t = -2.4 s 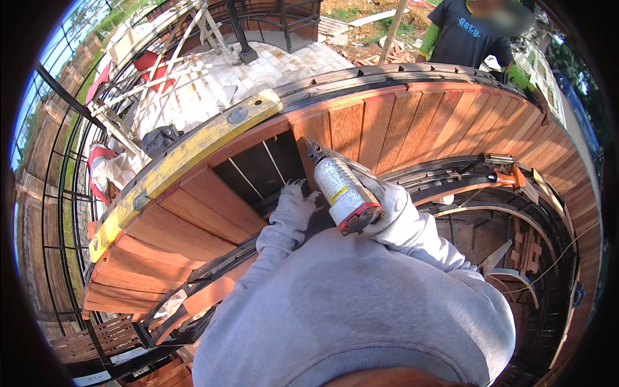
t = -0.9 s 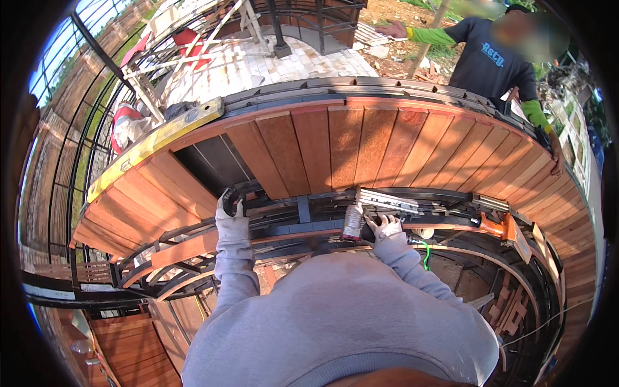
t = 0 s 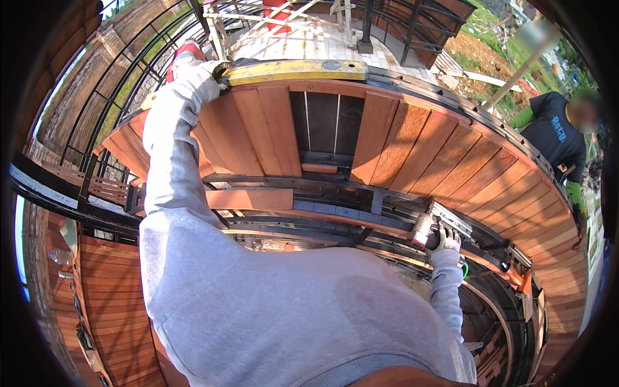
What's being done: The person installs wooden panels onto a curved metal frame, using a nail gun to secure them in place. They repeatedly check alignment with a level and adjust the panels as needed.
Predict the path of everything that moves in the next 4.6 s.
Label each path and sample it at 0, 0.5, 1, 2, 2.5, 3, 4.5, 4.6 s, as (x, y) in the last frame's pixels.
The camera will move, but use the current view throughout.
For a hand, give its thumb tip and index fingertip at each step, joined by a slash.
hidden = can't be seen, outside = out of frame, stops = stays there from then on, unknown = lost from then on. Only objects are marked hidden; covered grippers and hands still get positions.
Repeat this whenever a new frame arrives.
yellow spirit level: (253, 73) (239, 74) (208, 78) (157, 189) (163, 192) (146, 138) (348, 97) (349, 96)
left hand: (223, 88)/(227, 63) (220, 92)/(223, 61) (204, 124)/(180, 93) (156, 186)/(150, 162) (155, 196)/(146, 180) (139, 193)/(135, 180) (350, 111)/(349, 98) (351, 110)/(350, 98)

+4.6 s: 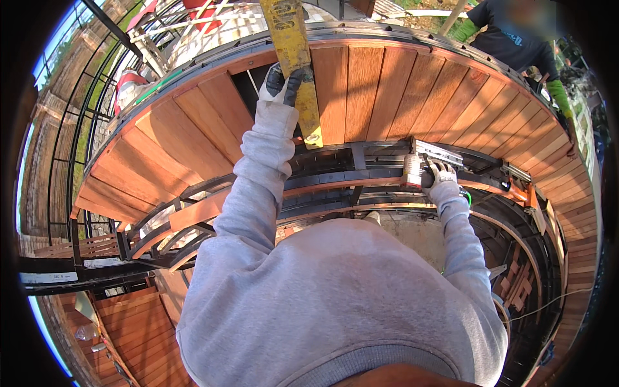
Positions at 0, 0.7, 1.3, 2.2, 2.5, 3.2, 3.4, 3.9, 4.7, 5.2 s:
yellow spirit level: (294, 60) (296, 59) (299, 53) (205, 74) (101, 176) (70, 240) (93, 246) (199, 121) (293, 76) (299, 64)
left hand: (300, 73)/(296, 61) (303, 74)/(300, 65) (314, 90)/(310, 74) (233, 110)/(195, 77) (99, 180)/(73, 178) (77, 261)/(60, 262) (85, 244)/(75, 248) (173, 107)/(172, 89) (294, 56)/(288, 39) (312, 83)/(304, 69)

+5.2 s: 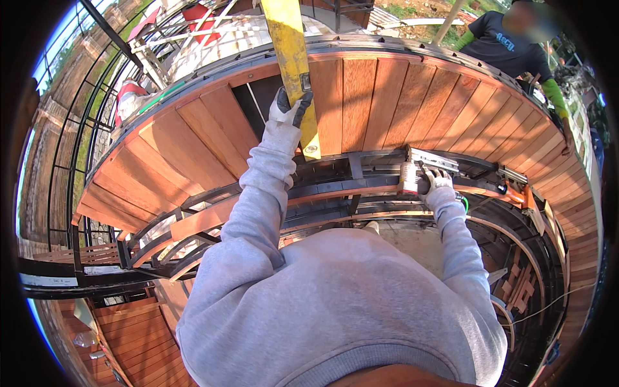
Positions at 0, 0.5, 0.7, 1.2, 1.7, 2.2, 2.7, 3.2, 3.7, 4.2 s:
left hand: (309, 95)/(301, 82) (308, 96)/(302, 83) (314, 99)/(306, 86) (318, 102)/(311, 89) (319, 102)/(311, 91) (316, 127)/(312, 116) (314, 141)/(314, 135) (316, 147)/(312, 135) (319, 145)/(316, 132) (323, 145)/(314, 138)

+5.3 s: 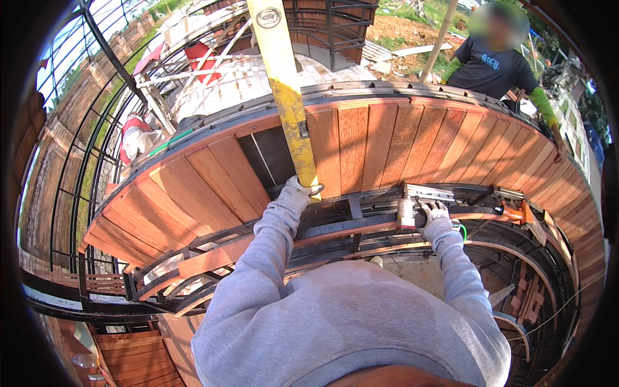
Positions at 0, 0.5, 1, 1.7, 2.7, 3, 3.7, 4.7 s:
yellow spirit level: (293, 118) (292, 121) (291, 128) (297, 121) (282, 127) (283, 124) (272, 118) (241, 149)
silver and red nail gun: (418, 206) (417, 206) (417, 207) (420, 203) (347, 215) (348, 222) stops
left hand: (324, 187)/(315, 182) (317, 179)/(316, 179) (322, 186)/(315, 181) (323, 189)/(317, 183) (313, 188)/(311, 183) (311, 190)/(309, 184) (307, 181)/(285, 161) (241, 101)/(235, 94)
right hand: (418, 227)/(422, 202) (419, 225)/(422, 202) (420, 229)/(421, 203) (425, 215)/(424, 197) (357, 236)/(354, 207) (354, 247)/(354, 217) (360, 241)/(352, 217) (365, 237)/(357, 214)

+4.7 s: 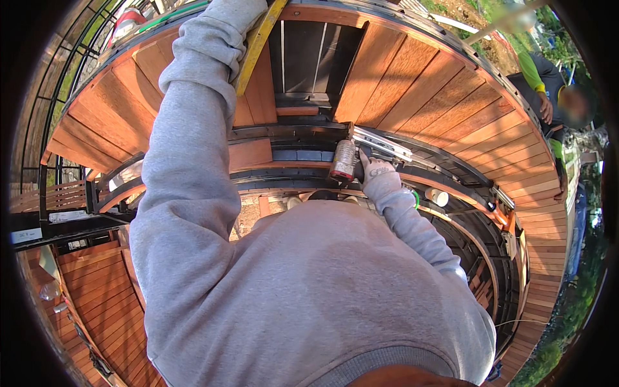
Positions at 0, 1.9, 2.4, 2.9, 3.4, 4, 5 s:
yellow spirit level: (261, 39) (264, 39) (266, 39) (272, 37) (265, 39) (267, 40) (254, 11)
silver and red nail gun: (355, 157) (362, 155) (353, 156) (354, 154) (356, 154) (350, 153) (425, 170)
right hand: (364, 179)/(363, 151) (362, 182)/(371, 150) (355, 184)/(360, 149) (356, 181)/(363, 149) (357, 182)/(361, 148) (356, 178)/(359, 153) (426, 192)/(425, 166)

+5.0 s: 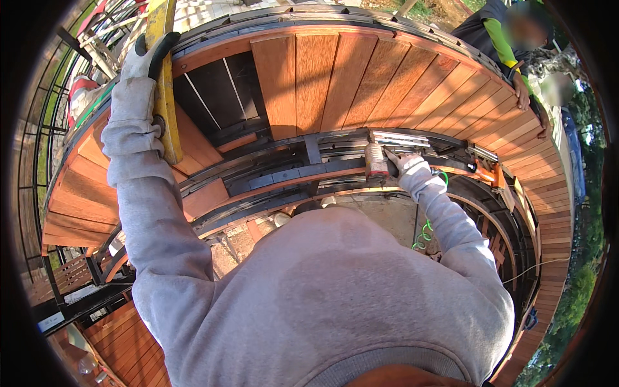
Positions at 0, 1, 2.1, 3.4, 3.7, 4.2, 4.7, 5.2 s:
yellow spirit level: (162, 68) (137, 45) (143, 28) (148, 41) (150, 32) (148, 33) (148, 33) (144, 31)
silver and red nail gun: (385, 156) (404, 154) stops
left hand: (172, 37)/(152, 36) (146, 46)/(136, 53) (150, 37)/(140, 46) (152, 43)/(143, 50) (157, 35)/(148, 42) (156, 34)/(147, 40) (157, 33)/(149, 39) (168, 22)/(159, 27)
right hand: (395, 176)/(386, 150) (431, 159)/(437, 116) (559, 155)/(578, 134) (398, 20)/(401, 22) stops

